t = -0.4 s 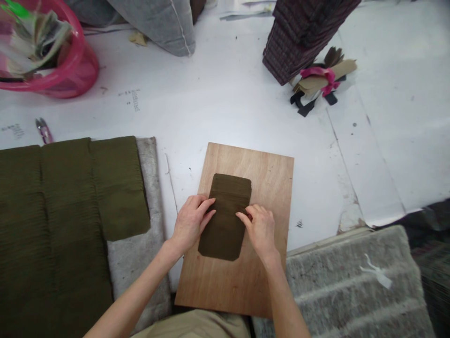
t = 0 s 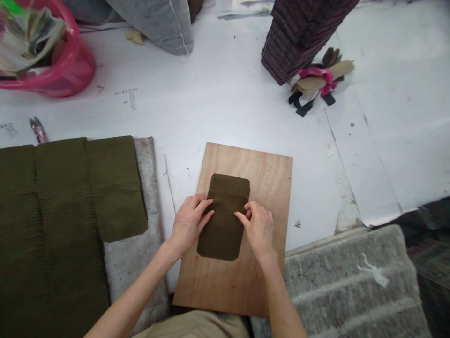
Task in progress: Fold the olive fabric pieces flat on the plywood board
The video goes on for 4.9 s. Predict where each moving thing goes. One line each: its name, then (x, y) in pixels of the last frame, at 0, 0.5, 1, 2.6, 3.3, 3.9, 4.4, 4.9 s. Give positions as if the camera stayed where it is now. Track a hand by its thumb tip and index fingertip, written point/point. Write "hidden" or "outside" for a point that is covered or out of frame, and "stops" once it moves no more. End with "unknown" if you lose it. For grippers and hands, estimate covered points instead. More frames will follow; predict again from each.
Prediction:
olive fabric piece: (220, 233) (220, 233) (220, 236) (201, 245) (115, 233) (117, 229) stops
left hand: (211, 210)/(213, 202) (211, 210)/(213, 203) (212, 209)/(217, 201) (183, 235)/(180, 242) (93, 231)/(96, 240) (98, 225)/(100, 234) (101, 224)/(101, 232) (98, 224)/(99, 229)
right hand: (237, 209)/(244, 212) (239, 208)/(242, 209) (242, 218)/(240, 219) (211, 233)/(217, 233) (134, 217)/(143, 224) (137, 211)/(146, 217) stops

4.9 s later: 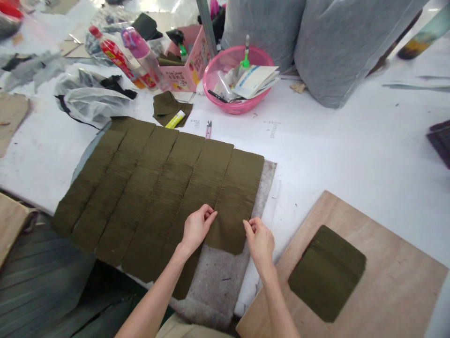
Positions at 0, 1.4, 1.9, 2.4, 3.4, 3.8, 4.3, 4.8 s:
stack of olive fabric pieces: (328, 272) (324, 270) (324, 270) (322, 272) (321, 275) stops
left hand: (216, 213)/(213, 217) (312, 294)/(321, 291) (311, 286)/(317, 280) (308, 285)/(316, 280) (318, 263)/(330, 259) (328, 270)/(324, 270) (318, 270)/(307, 265) (310, 269)/(297, 270)
right hand: (247, 220)/(248, 228) (333, 304)/(328, 288) (338, 305)/(333, 288) (337, 305)/(330, 292) (346, 281)/(347, 285) (350, 289)/(348, 288) (350, 285)/(347, 284) (356, 288)/(351, 286)

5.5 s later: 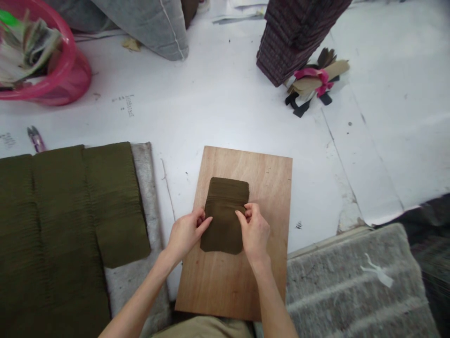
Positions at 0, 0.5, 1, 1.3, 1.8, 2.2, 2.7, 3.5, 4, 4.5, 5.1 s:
left hand: (210, 219)/(203, 224) (210, 218)/(203, 225) (210, 218)/(203, 225) (210, 218)/(203, 225) (210, 218)/(203, 225) (210, 218)/(203, 225) (210, 218)/(203, 225) (210, 218)/(203, 217) (208, 208)/(210, 203) (208, 209)/(209, 210) (209, 211)/(213, 211)
right hand: (240, 210)/(244, 209) (242, 212)/(243, 212) (239, 212)/(245, 216) (237, 210)/(244, 217) (240, 207)/(244, 208) (238, 209)/(245, 216) (239, 206)/(244, 214) (240, 204)/(244, 205) (240, 205)/(242, 207) (240, 206)/(242, 206) (229, 214)/(231, 212)

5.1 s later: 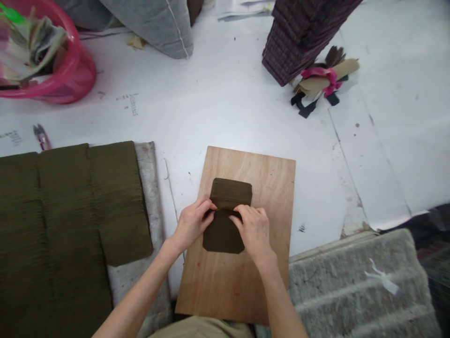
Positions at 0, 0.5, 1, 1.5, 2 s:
left hand: (211, 212)/(215, 212) (213, 212)/(211, 206) (213, 211)/(211, 204) stops
right hand: (231, 215)/(233, 214) (241, 214)/(243, 214) (242, 214)/(246, 211) (242, 216)/(248, 208) (232, 226)/(232, 214)

